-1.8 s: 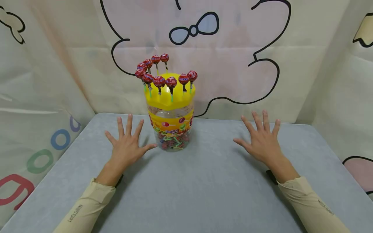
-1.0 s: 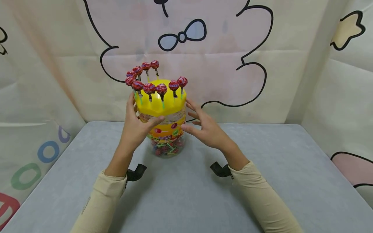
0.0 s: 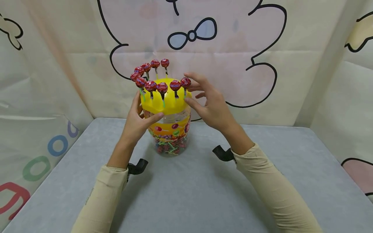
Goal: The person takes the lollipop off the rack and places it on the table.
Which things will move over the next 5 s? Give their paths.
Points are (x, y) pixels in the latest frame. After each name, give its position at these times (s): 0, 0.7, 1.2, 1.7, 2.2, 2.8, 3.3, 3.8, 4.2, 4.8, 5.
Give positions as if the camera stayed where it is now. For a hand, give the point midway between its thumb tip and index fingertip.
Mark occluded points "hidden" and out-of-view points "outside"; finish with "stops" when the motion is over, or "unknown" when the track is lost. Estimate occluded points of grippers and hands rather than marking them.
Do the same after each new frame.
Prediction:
red lollipop with green stick: (185, 86) (194, 80) (211, 108) (208, 118) (210, 125) (210, 136) (210, 138) (212, 143) stops
right hand: (188, 86) (193, 81) (210, 108) (208, 119) (210, 125) (211, 136) (211, 137) (194, 112) (190, 111) (189, 107) (191, 105)

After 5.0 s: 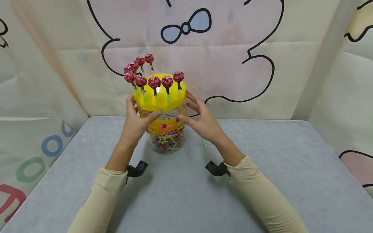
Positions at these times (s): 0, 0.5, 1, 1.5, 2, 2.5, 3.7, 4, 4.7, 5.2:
red lollipop with yellow stick: (178, 81) (178, 80) (177, 80) (181, 73) (193, 79) (211, 102) (215, 118) (215, 120) (214, 131) (215, 134)
right hand: (185, 101) (183, 82) (178, 79) (181, 72) (192, 77) (211, 101) (216, 117) (216, 120) (215, 131) (216, 133)

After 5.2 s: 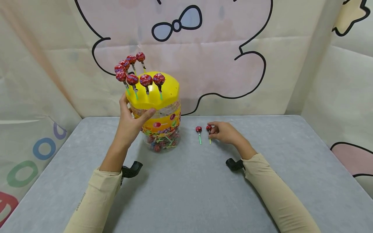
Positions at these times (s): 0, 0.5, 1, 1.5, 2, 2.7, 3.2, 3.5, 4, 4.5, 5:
red lollipop with green stick: (159, 83) (159, 83) (159, 83) (159, 83) (159, 83) (159, 83) (159, 83) (159, 83) (167, 76) (166, 76) (172, 64)
right hand: (211, 131) (211, 131) (207, 122) (176, 108) (177, 104) (174, 103) (174, 102) (174, 103) (171, 77) (170, 77) (176, 67)

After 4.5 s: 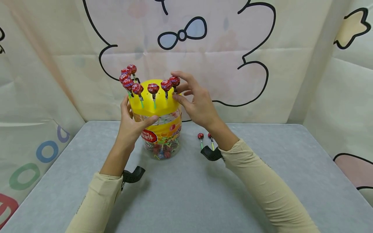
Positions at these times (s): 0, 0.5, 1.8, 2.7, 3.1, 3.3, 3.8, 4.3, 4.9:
red lollipop with green stick: (174, 85) (181, 75) (219, 110) (222, 116) (223, 119) (224, 118) (225, 120) (226, 125) (221, 141)
right hand: (175, 84) (181, 75) (216, 109) (221, 113) (222, 116) (224, 116) (225, 119) (226, 124) (225, 137)

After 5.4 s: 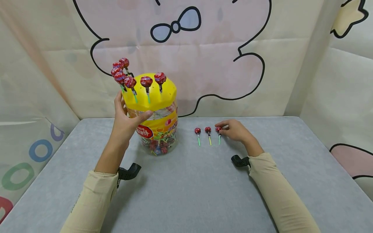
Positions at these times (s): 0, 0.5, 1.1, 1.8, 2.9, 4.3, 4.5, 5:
red lollipop with yellow stick: (160, 82) (160, 82) (160, 82) (160, 82) (160, 82) (167, 72) (166, 72) (178, 69)
right hand: (221, 128) (220, 122) (176, 109) (176, 111) (175, 109) (171, 76) (168, 74) (179, 69)

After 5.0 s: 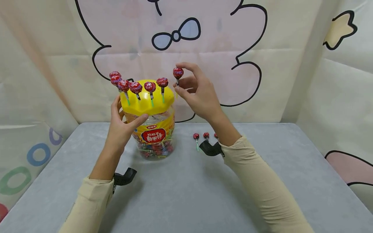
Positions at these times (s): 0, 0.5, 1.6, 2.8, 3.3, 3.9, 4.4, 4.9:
red lollipop with yellow stick: (178, 77) (198, 103) (218, 113) (229, 130) (229, 137) stops
right hand: (178, 76) (199, 102) (220, 113) (232, 130) (231, 135) (231, 133) stops

